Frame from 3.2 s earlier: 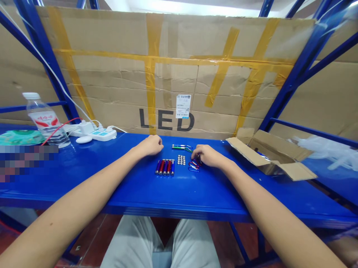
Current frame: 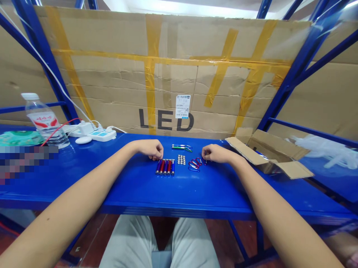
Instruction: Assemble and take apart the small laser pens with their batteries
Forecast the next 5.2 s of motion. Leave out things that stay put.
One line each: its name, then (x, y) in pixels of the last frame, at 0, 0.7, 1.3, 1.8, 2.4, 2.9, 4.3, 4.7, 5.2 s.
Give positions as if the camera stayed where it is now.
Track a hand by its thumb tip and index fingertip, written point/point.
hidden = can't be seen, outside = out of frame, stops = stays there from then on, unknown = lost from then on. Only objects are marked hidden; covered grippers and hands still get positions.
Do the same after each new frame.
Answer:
green laser pen: (178, 148) (178, 148) (181, 147) (182, 148) (183, 143) (187, 147) (179, 145) stops
left hand: (159, 158)/(160, 160) (161, 153)/(161, 155) (177, 147)/(178, 147) (179, 150)/(180, 149) (181, 144)/(183, 143) (188, 147)/(189, 147) (182, 149)/(180, 150) (184, 151)/(182, 152) (182, 153)/(180, 152)
right hand: (207, 158)/(204, 160) (205, 158)/(202, 159) (206, 153)/(203, 154) (200, 148)/(197, 148) (192, 146)/(188, 141) (188, 150)/(188, 151) (187, 149)/(184, 150) stops

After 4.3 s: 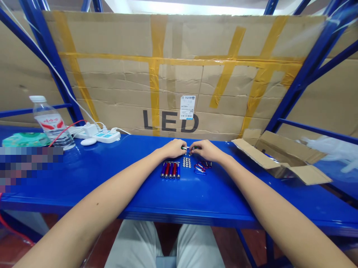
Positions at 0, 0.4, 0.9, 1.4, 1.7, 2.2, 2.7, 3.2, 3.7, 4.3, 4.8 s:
green laser pen: (183, 147) (185, 149) (184, 149) (181, 146) (172, 151) (156, 160) (157, 169) (161, 170) stops
left hand: (186, 151)/(185, 152) (188, 153)/(187, 154) (187, 155)/(185, 154) (185, 152)/(183, 150) (166, 152)/(165, 152) (159, 159)/(159, 157) (159, 164)/(160, 161) (165, 167)/(163, 161) (181, 146)/(181, 144) (188, 150)/(188, 150) (185, 144)/(185, 147)
right hand: (192, 151)/(189, 152) (193, 152)/(188, 152) (192, 152)/(187, 153) (193, 149)/(189, 150) (197, 149)/(194, 150) (199, 150)/(195, 151) (198, 150)/(195, 151) (197, 151)/(194, 152) (188, 148)/(186, 147) (186, 152)/(190, 146) (189, 145)/(189, 144)

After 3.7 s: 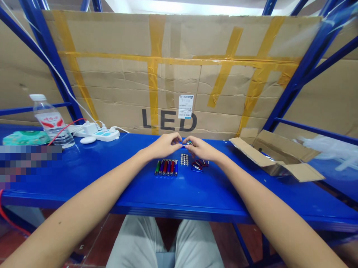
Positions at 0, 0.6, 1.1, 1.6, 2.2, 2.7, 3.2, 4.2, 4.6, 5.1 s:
green carabiner clip: (189, 142) (189, 145) (190, 141) (188, 143) (213, 154) (216, 157) (216, 161) (211, 162) stops
left hand: (179, 144)/(179, 143) (185, 148)/(186, 148) (183, 143)/(183, 145) (184, 142)/(184, 145) (166, 142)/(168, 143) (158, 154)/(158, 153) (159, 153)/(158, 154) (158, 158)/(158, 160) (159, 158)/(159, 160) (159, 163)/(160, 158)
right hand: (186, 146)/(184, 146) (183, 151)/(188, 144) (187, 143)/(186, 142) (187, 146)/(186, 147) (213, 154)/(214, 158) (213, 157)/(218, 160) (218, 161)/(211, 157) (214, 159)/(214, 160) (212, 156)/(212, 157) (212, 155)/(212, 156)

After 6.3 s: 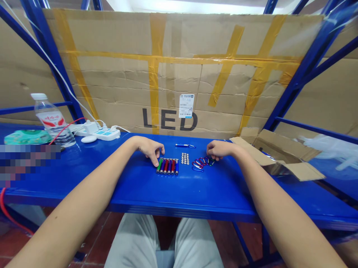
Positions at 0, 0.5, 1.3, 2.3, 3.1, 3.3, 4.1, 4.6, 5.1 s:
blue laser pen: (181, 145) (183, 145) (185, 140) hidden hidden hidden (148, 159) (152, 163) (155, 166)
blue carabiner clip: (191, 146) (193, 145) (191, 139) (198, 141) (198, 142) (198, 142) (200, 145) stops
left hand: (157, 168)/(163, 156) (179, 145)/(181, 143) (186, 143)/(187, 143) (186, 167)/(188, 170) (183, 166)/(187, 168) (182, 166)/(187, 167) (155, 156)/(153, 156) (156, 160)/(155, 157) (158, 163)/(157, 160)
right hand: (211, 156)/(210, 157) (198, 147)/(191, 144) (189, 144)/(187, 141) (198, 143)/(197, 142) (198, 143)/(197, 142) (198, 143)/(197, 142) (201, 146)/(200, 145) stops

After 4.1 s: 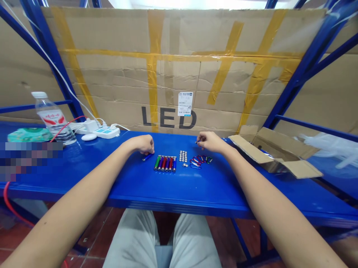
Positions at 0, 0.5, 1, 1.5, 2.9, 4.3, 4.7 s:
blue laser pen: (147, 157) (151, 161) (153, 163) stops
blue carabiner clip: (199, 143) (198, 144) (197, 145) (189, 145) (186, 144) (217, 158) (217, 163)
left hand: (153, 154)/(152, 153) (155, 158)/(154, 155) (156, 160)/(155, 157) (175, 143)/(174, 140) (182, 143)/(183, 145) (159, 144)/(160, 143) (158, 146)/(159, 147)
right hand: (200, 144)/(198, 143) (200, 145)/(198, 144) (199, 146)/(197, 145) (186, 145)/(189, 143) (186, 144)/(184, 145) (218, 158)/(221, 160) (220, 164)/(225, 165)

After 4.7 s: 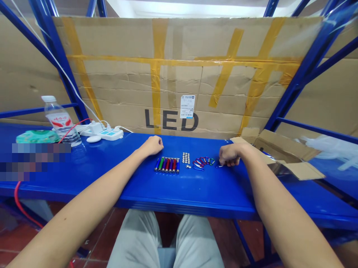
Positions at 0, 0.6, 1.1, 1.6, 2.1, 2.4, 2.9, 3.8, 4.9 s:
left hand: (161, 148)/(162, 148) (160, 151)/(162, 152) (158, 155)/(159, 156) (159, 156)/(159, 157) (184, 159)/(185, 160) (188, 166)/(188, 166) (185, 164)/(186, 167) (183, 162)/(186, 166) (181, 162)/(187, 168)
right hand: (223, 166)/(227, 166) (221, 165)/(223, 165) (222, 159)/(224, 158) (221, 158)/(220, 159) (197, 159)/(193, 162) (196, 164)/(193, 167) (193, 168)/(189, 169) stops

